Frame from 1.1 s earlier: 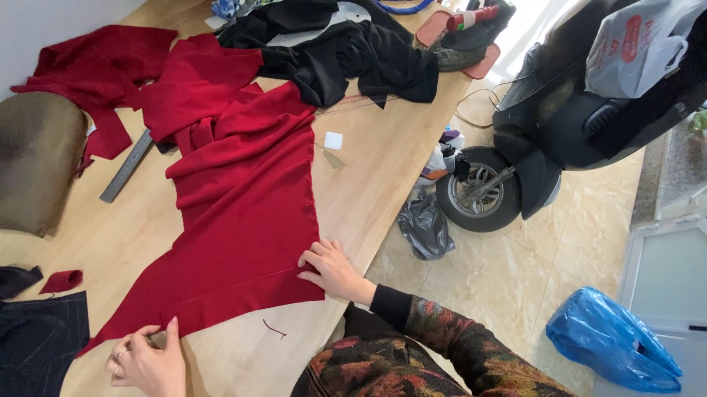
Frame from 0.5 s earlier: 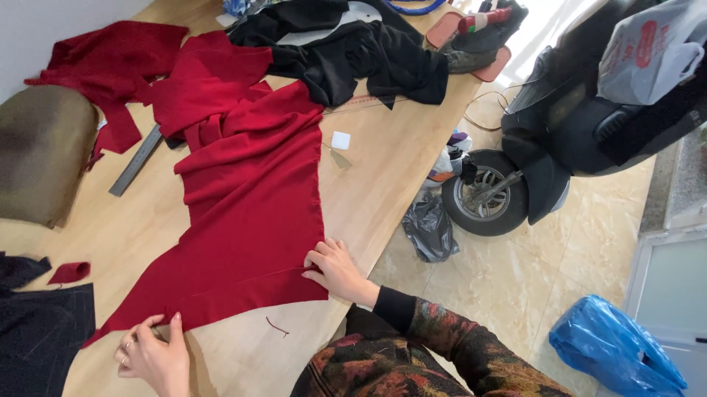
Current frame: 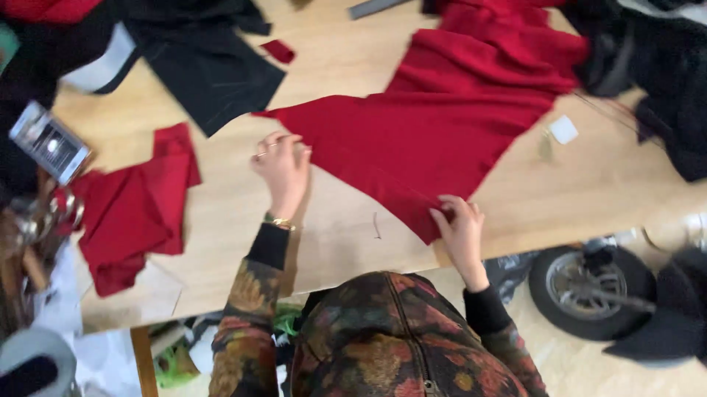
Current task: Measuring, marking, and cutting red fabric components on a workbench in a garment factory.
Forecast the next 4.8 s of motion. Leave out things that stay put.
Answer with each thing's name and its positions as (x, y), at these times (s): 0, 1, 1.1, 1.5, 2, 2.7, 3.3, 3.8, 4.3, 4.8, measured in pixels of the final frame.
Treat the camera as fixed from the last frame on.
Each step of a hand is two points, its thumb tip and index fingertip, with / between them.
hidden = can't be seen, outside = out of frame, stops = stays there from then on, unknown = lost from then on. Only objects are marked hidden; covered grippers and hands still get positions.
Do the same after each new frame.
left hand: (310, 150)/(298, 139) (320, 139)/(312, 124) (319, 140)/(311, 125) (313, 136)/(307, 123) (308, 128)/(302, 114) (328, 155)/(322, 145) (409, 244)/(414, 224) (409, 240)/(411, 221) (362, 187)/(343, 155) (353, 208)/(330, 183)
right hand: (432, 210)/(441, 206) (427, 217)/(435, 205) (430, 216)/(438, 205) (471, 211)/(468, 200) (465, 214)/(464, 206) (473, 218)/(472, 209) (426, 238)/(430, 236) (503, 230)/(505, 223) (537, 179)/(532, 182) (513, 81)/(513, 77)

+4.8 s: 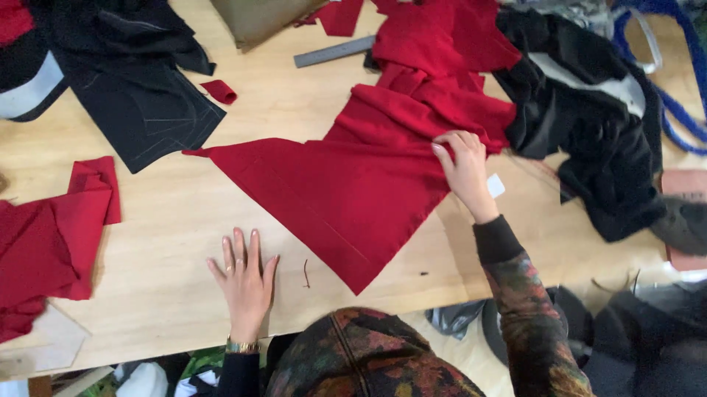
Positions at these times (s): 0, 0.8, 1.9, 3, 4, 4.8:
white square tailor's chalk: (495, 185) (495, 185) (496, 227) (429, 213) (109, 266) (134, 233)
left hand: (277, 259)/(255, 232) (267, 275)/(248, 257) (277, 279)/(256, 261) (348, 276)/(336, 264) (114, 261)/(103, 257) (323, 241)/(302, 218)
right hand: (436, 146)/(437, 142) (495, 72)/(515, 49) (498, 225)/(504, 218) (434, 208)/(430, 204) (322, 265)/(313, 254) (490, 77)/(498, 57)

